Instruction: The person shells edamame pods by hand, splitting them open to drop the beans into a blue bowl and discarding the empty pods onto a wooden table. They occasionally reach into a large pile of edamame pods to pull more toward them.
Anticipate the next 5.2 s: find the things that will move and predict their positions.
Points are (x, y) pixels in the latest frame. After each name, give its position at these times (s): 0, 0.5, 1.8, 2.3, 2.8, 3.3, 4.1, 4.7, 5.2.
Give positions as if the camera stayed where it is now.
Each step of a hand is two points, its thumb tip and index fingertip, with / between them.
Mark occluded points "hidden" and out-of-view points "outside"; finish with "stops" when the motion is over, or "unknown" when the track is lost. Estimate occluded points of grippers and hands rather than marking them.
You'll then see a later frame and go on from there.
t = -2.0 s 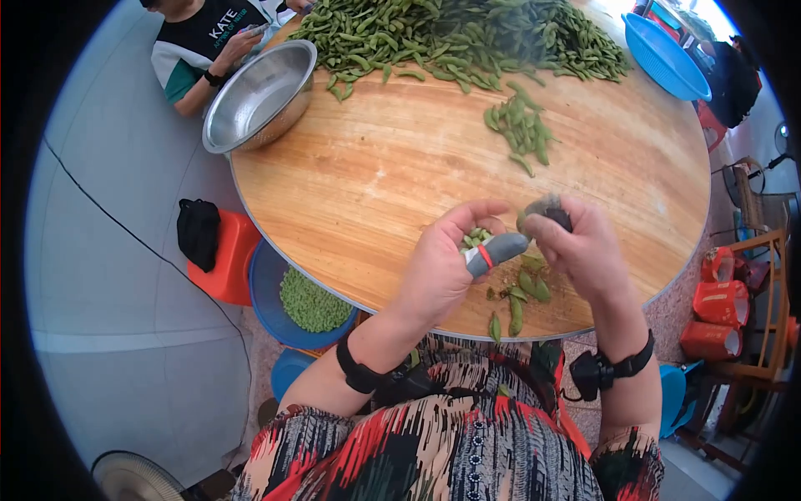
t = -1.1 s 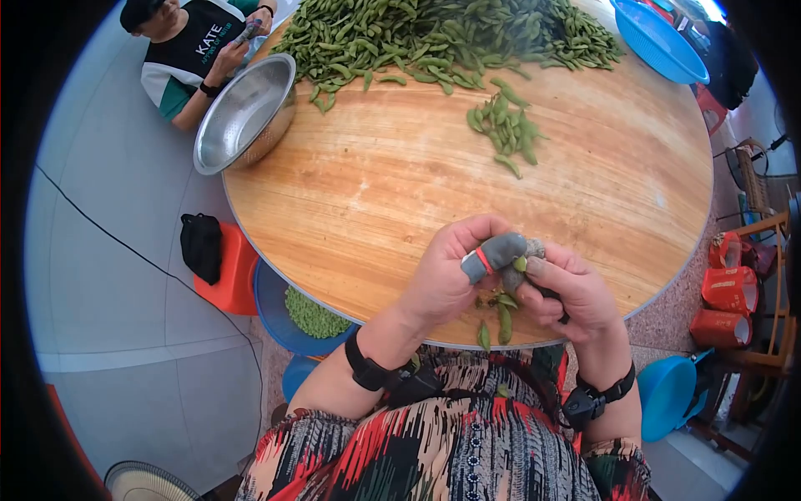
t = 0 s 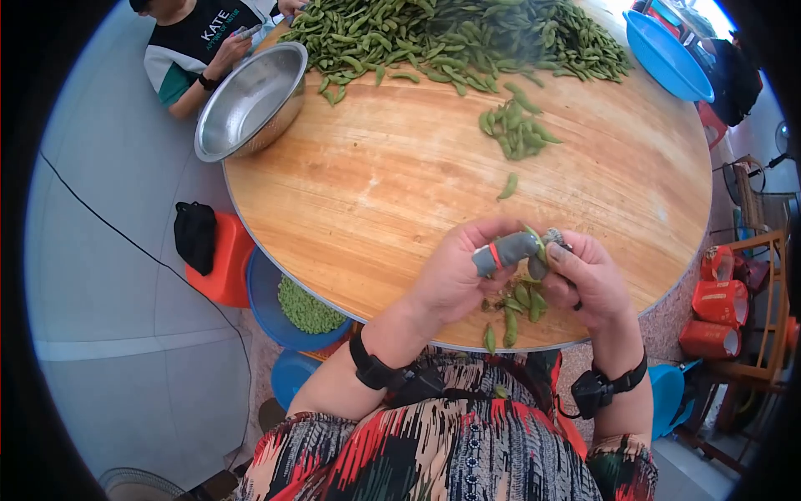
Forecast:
small heap of empty edamame pods: (519, 304) (519, 304) (519, 304) (519, 304) (519, 304) (519, 304) (519, 304) (519, 304) (498, 366)
handful of shelled beans: hidden (481, 237) (509, 267) (469, 236) (476, 237) (484, 237) (482, 243) (336, 276) (292, 285)
green edamame pod: (536, 242) (515, 232) (558, 316) (558, 316) (558, 316) (558, 316) (558, 316) (558, 316) hidden
green edamame pod: (508, 187) (508, 187) (500, 189) (514, 243) (524, 252) (514, 228) (524, 273) (486, 274) hidden
left hand: (525, 245)/(537, 234) (519, 239)/(518, 227) (540, 277)/(548, 261) (503, 231)/(505, 221) (510, 230)/(512, 227) (516, 240)/(517, 224) (511, 247)/(514, 221) (474, 237)/(485, 229) (281, 288)/(279, 275)
right hand: (552, 239)/(542, 262) (540, 257)/(528, 271) (519, 188)/(524, 180) (541, 234)/(532, 263) (536, 249)/(525, 265) (541, 243)/(529, 260) (543, 225)/(545, 239) (489, 228)/(502, 228) (510, 375)/(499, 348)

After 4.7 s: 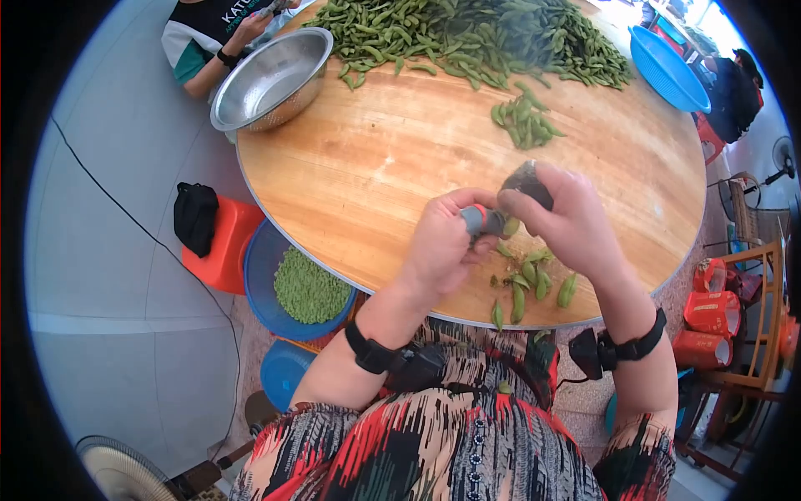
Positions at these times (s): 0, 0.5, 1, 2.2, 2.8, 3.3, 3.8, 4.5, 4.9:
bunch of green edamame pods: hidden hidden (552, 46) (538, 168) (520, 169) stops
small heap of empty edamame pods: (527, 278) (512, 331) hidden hidden hidden hidden hidden hidden hidden
handful of shelled beans: (345, 251) (294, 266) hidden hidden hidden hidden hidden hidden hidden
green edamame pod: hidden hidden hidden hidden hidden (583, 237) (557, 245) (539, 244) hidden
left hand: (491, 207)/(501, 201) (283, 267)/(281, 256) (438, 101)/(425, 78) (521, 153)/(524, 124) (488, 266)/(493, 253) (558, 255)/(584, 235) (550, 250)/(549, 237) (552, 265)/(549, 247) (549, 273)/(563, 245)
right hand: (508, 195)/(517, 199) (522, 345)/(511, 320) (632, 92)/(633, 84) (587, 152)/(582, 132) (563, 236)/(580, 237) (584, 250)/(583, 255) (576, 253)/(561, 271) (553, 271)/(550, 268) (576, 256)/(569, 256)

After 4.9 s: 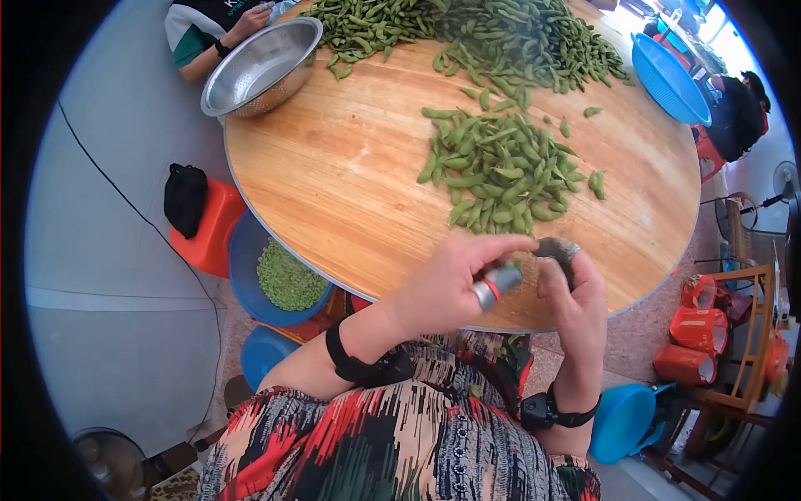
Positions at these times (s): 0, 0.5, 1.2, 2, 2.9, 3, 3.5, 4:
green edamame pod: hidden (526, 320) (526, 260) (510, 278) (486, 212) (490, 223) hidden hidden
green edamame pod: hidden hidden hidden hidden hidden hidden (547, 254) (526, 245)
left hand: (513, 276)/(530, 248) (496, 308)/(520, 300) (517, 250)/(519, 235) (519, 267)/(514, 266) (489, 224)/(490, 219) (492, 234)/(494, 229) (532, 293)/(534, 265) (523, 225)/(522, 224)
right hand: (544, 260)/(538, 260) (548, 297)/(542, 299) (521, 259)/(538, 253) (528, 275)/(512, 281) (514, 251)/(534, 255) (524, 249)/(543, 255) (565, 262)/(570, 256) (549, 261)/(533, 284)

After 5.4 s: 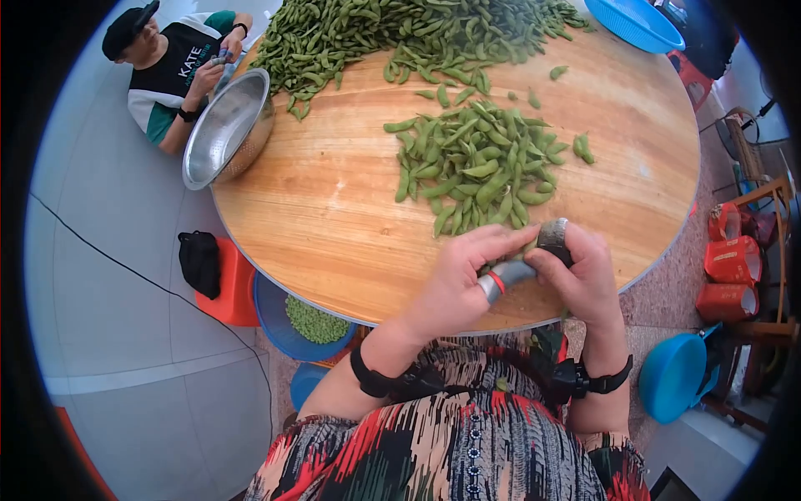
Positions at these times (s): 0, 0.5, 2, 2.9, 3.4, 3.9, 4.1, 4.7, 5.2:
green edamame pod: hidden hidden (531, 210) (468, 234) (479, 233) hidden hidden hidden hidden
green edamame pod: hidden hidden hidden hidden (504, 204) (469, 238) (475, 241) (476, 233) hidden
left hand: (521, 271)/(538, 228) (535, 296)/(557, 265) (480, 252)/(497, 237) (454, 228)/(461, 210) (456, 229)/(451, 204) (446, 229)/(451, 219) (456, 229)/(457, 219) (489, 249)/(480, 219) (486, 258)/(496, 252)
right hand: (529, 255)/(530, 248) (545, 265)/(538, 262) (525, 221)/(542, 221) (474, 237)/(477, 239) (511, 213)/(510, 218) (490, 241)/(472, 251) (492, 239)/(482, 258) (490, 241)/(480, 241) (508, 247)/(509, 226)

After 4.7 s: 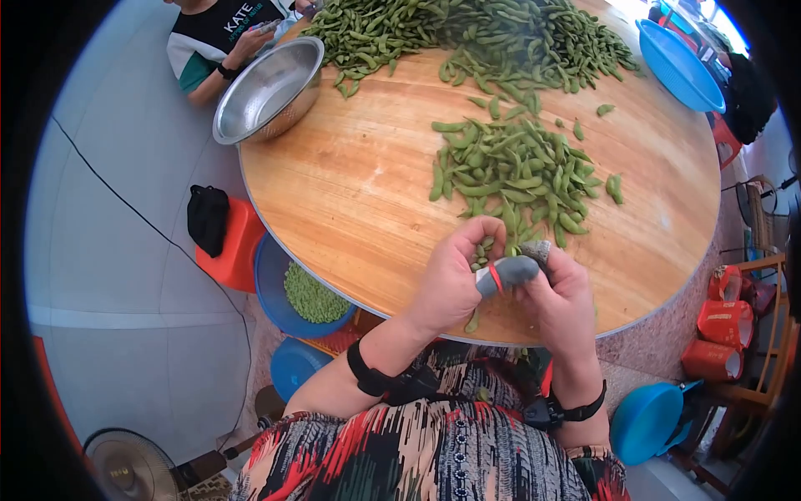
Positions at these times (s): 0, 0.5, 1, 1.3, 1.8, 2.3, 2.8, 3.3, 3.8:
green edamame pod: hidden hidden (557, 248) (509, 250) (499, 250) (504, 272) (530, 270) (533, 280) hidden
green edamame pod: hidden hidden hidden hidden hidden hidden hidden (563, 238) (550, 259)
handful of shelled beans: (482, 253) hidden hidden hidden hidden hidden (493, 274) hidden hidden
left hand: (521, 265)/(517, 236) (514, 273)/(523, 269) (500, 263)/(521, 245) (529, 271)/(539, 253) (521, 261)/(520, 253) (508, 298)/(517, 296) (524, 289)/(523, 257) (512, 284)/(523, 274) (540, 274)/(549, 242)
right hand: (523, 258)/(513, 256) (542, 268)/(547, 248) (554, 273)/(554, 267) (531, 284)/(527, 285) (537, 280)/(526, 301) (534, 306)/(517, 308) (539, 289)/(531, 296) (563, 251)/(577, 252) (572, 271)/(562, 274)

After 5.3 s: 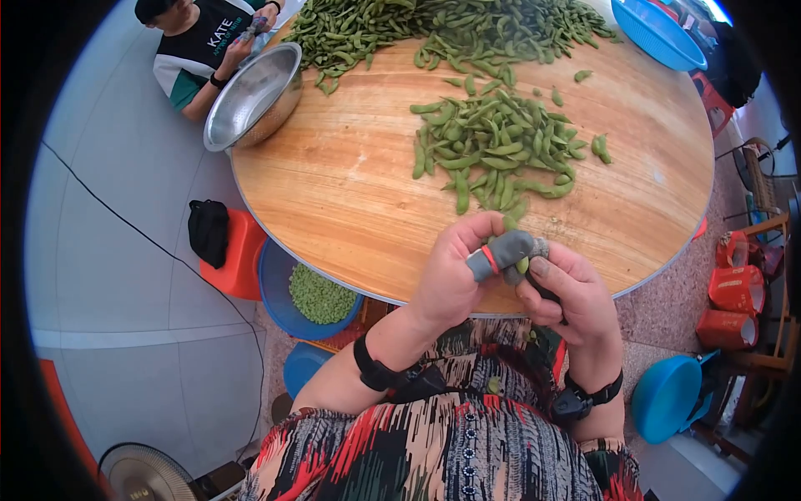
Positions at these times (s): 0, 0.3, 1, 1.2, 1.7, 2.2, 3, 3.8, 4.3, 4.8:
green edamame pod: (521, 259) (514, 223) hidden hidden hidden hidden hidden hidden hidden hidden
green edamame pod: hidden hidden (528, 214) (530, 227) (534, 232) (537, 234) (551, 279) hidden hidden hidden
handful of shelled beans: hidden (491, 238) (502, 232) (496, 234) (493, 236) (493, 239) (507, 249) hidden hidden hidden
green edamame pod: hidden hidden hidden hidden hidden hidden hidden (506, 220) (526, 206) (527, 210)
left hand: (509, 240)/(512, 236) (523, 244)/(521, 234) (530, 237)/(533, 187) (529, 249)/(520, 193) (533, 245)/(529, 216) (532, 254)/(520, 232) (528, 260)/(536, 239) (445, 269)/(448, 231) (542, 227)/(544, 216) (539, 213)/(534, 204)
right hand: (540, 258)/(523, 270) (531, 259)/(525, 270) (547, 209)/(540, 220) (538, 227)/(534, 228) (544, 230)/(542, 236) (555, 233)/(546, 236) (570, 237)/(558, 247) (512, 239)/(526, 228) (541, 243)/(550, 254) (549, 236)/(542, 258)

